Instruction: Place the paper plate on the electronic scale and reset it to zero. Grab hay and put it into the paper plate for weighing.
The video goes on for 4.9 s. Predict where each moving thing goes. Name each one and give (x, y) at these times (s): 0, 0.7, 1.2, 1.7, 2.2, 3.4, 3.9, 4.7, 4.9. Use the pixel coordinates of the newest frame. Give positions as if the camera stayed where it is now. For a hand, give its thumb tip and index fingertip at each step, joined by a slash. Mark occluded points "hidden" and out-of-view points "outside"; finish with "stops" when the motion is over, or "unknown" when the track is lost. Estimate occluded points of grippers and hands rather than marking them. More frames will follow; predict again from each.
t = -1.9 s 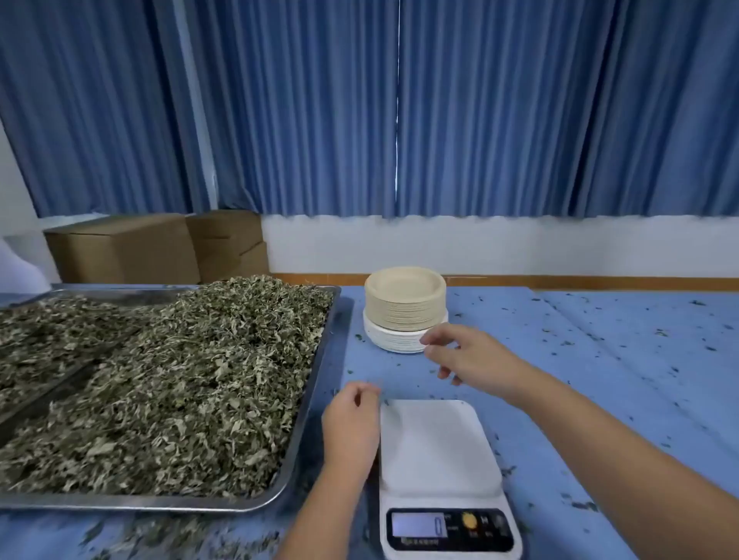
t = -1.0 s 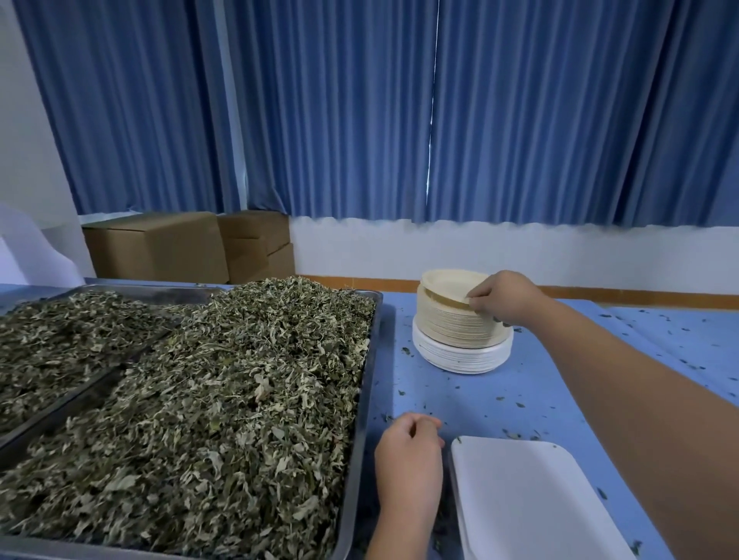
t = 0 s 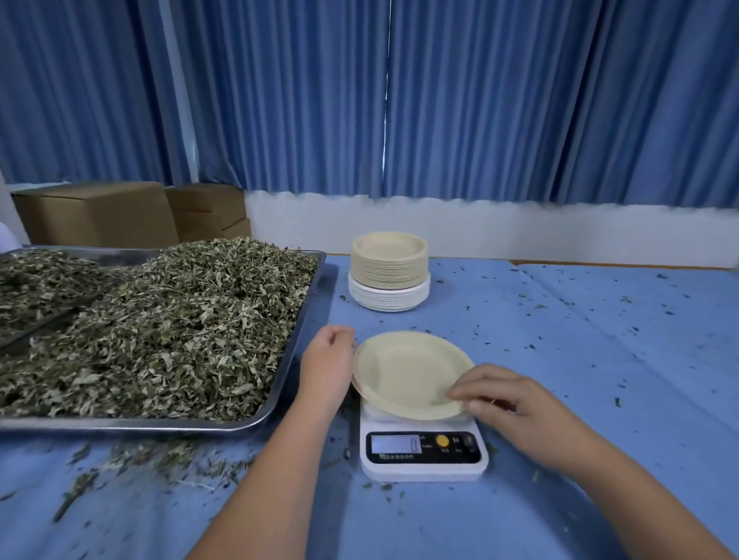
handful of dried hay: hidden hidden hidden hidden hidden hidden (244, 366) (324, 331) (394, 355)
left hand: (347, 326)/(357, 329) (327, 352)/(343, 347) (331, 350)/(346, 346) (333, 345)/(348, 343) (333, 345)/(346, 342) (296, 380)/(265, 374) (292, 372)/(261, 384) (335, 280)/(325, 306) (416, 293)/(395, 315)
right hand: (466, 402)/(444, 399) (469, 429)/(499, 451) (463, 436)/(497, 453) (462, 437)/(494, 455) (464, 429)/(497, 454) (498, 383)/(475, 389) (502, 377)/(488, 386) (491, 375)/(479, 383) (493, 375)/(481, 383)

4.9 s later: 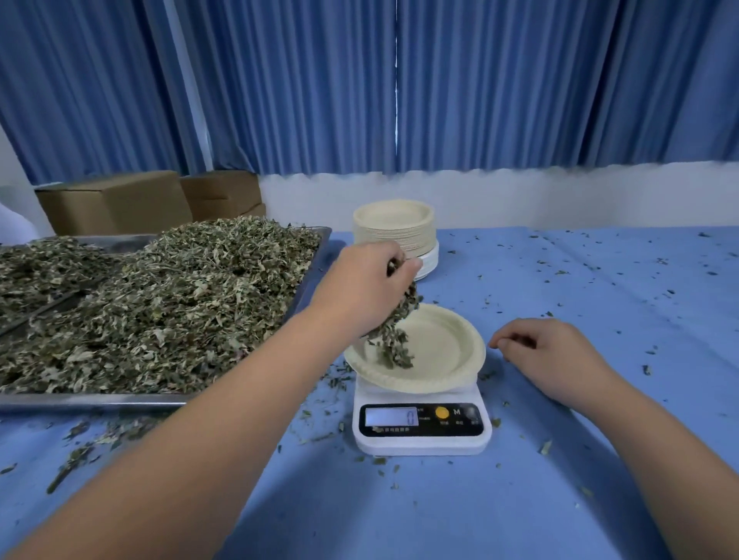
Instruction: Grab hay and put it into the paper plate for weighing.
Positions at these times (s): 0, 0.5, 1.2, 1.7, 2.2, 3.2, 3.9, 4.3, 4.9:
handful of dried hay: (394, 321) (409, 335) (409, 335) (409, 335) (409, 335) (409, 335) hidden hidden hidden
handful of dried hay: hidden hidden hidden hidden (263, 334) (261, 325) (436, 345) (420, 339) (420, 339)
left hand: (414, 254)/(392, 278) (413, 276)/(415, 271) (299, 321)/(281, 320) (299, 342)/(263, 356) (299, 341)/(274, 368) (269, 292)/(267, 309) (452, 298)/(459, 293) (343, 288)/(344, 272) (269, 318)/(275, 314)

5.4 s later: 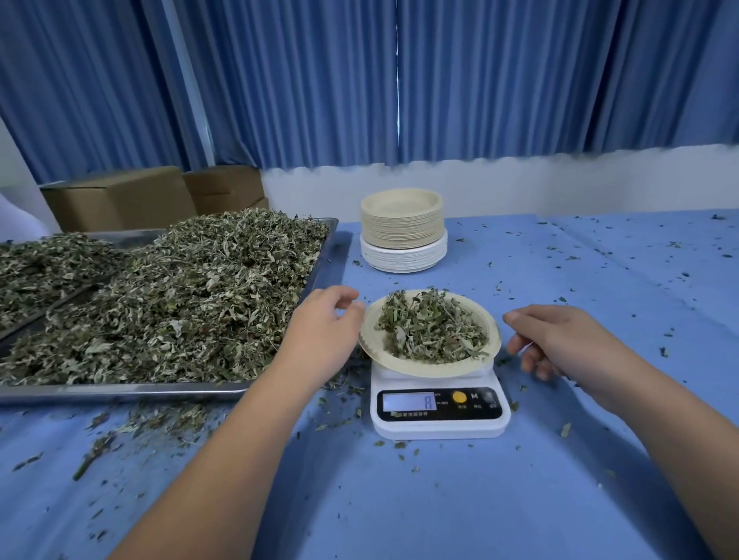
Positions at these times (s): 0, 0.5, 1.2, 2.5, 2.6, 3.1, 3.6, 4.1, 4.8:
small clump of dried hay: hidden hidden hidden (392, 262) (362, 250) (259, 274) (390, 258) (404, 263) hidden
left hand: (357, 296)/(358, 289) (351, 295)/(350, 286) (432, 296)/(444, 286) (386, 243)/(400, 232) (358, 233)/(372, 221) (269, 268)/(273, 256) (383, 247)/(393, 233) (397, 256)/(413, 251) (260, 294)/(269, 293)

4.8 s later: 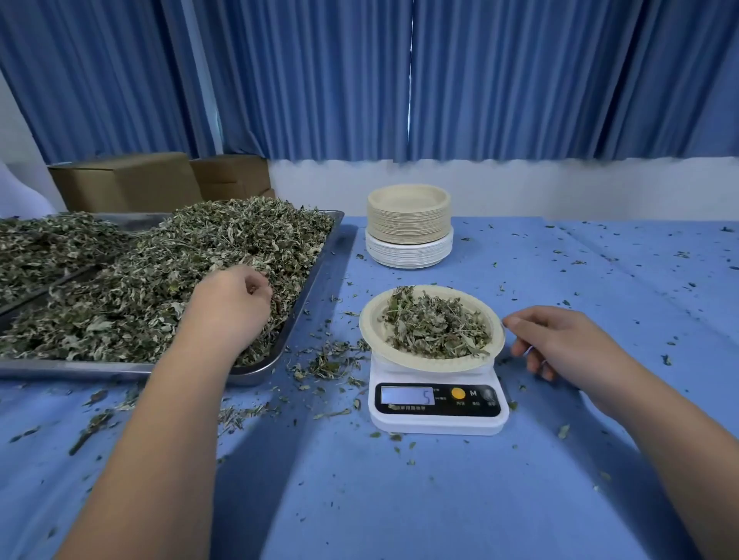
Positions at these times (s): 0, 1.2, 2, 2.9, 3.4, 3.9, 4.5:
small clump of dried hay: hidden (247, 297) (331, 268) (403, 274) (307, 265) hidden hidden
left hand: (262, 284)/(271, 283) (246, 301)/(241, 280) (320, 261)/(328, 254) (396, 272)/(413, 262) (304, 265)/(310, 271) (265, 290)/(256, 311) (355, 307)/(348, 298)

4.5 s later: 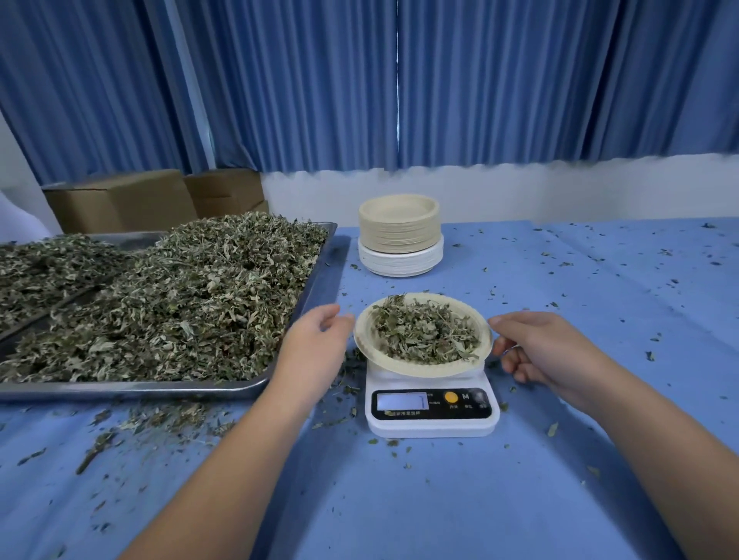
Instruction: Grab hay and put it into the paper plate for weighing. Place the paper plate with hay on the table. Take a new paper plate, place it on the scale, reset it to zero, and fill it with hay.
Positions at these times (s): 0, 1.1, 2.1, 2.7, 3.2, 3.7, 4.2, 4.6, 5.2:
beige paper plate: (423, 335) (470, 211) (488, 214) (487, 221) stops
beige paper plate: (400, 209) (400, 209) (400, 209) (400, 209) (400, 209) (400, 209) (400, 209) (400, 209) (394, 185)
left hand: (349, 312)/(342, 304) (425, 190)/(439, 184) (461, 174)/(462, 172) (451, 156)/(457, 156) (402, 191)/(410, 185) (366, 252)/(379, 247) (348, 289)/(367, 287) (357, 291)/(373, 294) (355, 288)/(370, 290)
right hand: (489, 322)/(481, 337) (517, 216)/(503, 214) (504, 223)/(504, 218) (511, 230)/(508, 231) (463, 229)/(462, 228) (499, 243)/(492, 245) (460, 257)/(450, 261) (398, 218)/(399, 195) (402, 196)/(396, 198)

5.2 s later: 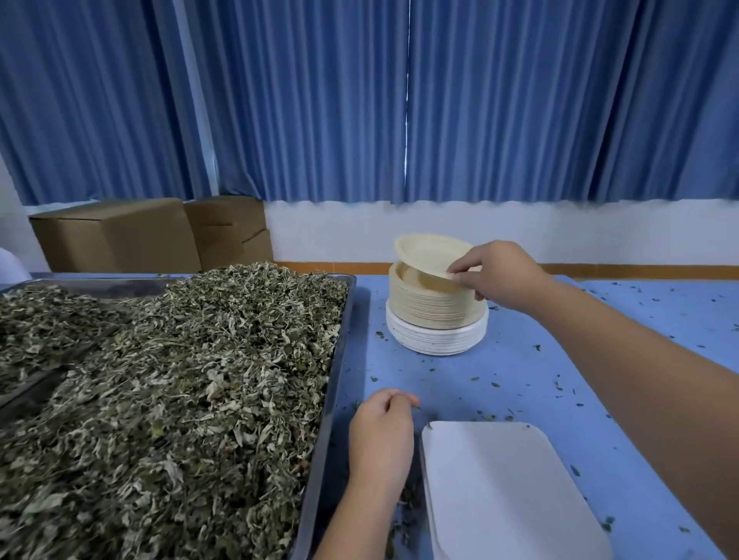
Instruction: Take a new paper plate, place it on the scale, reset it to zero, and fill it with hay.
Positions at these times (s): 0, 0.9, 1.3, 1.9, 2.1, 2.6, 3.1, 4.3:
beige paper plate: (439, 256) (508, 486) (513, 492) (505, 480) stops
handful of dried hay: hidden hidden hidden hidden hidden hidden (257, 431) (523, 407)
left hand: (399, 398)/(420, 403) (369, 392)/(370, 391) (333, 458)/(303, 510) (338, 503)/(281, 497) (330, 500)/(282, 507) (311, 468)/(272, 429) (303, 426)/(262, 396) (575, 411)/(528, 400)
right hand: (454, 275)/(446, 277) outside/(567, 549) (628, 527)/(621, 550) (607, 480)/(617, 528) (627, 464)/(629, 512) (632, 459)/(629, 503) (633, 458)/(675, 526) outside

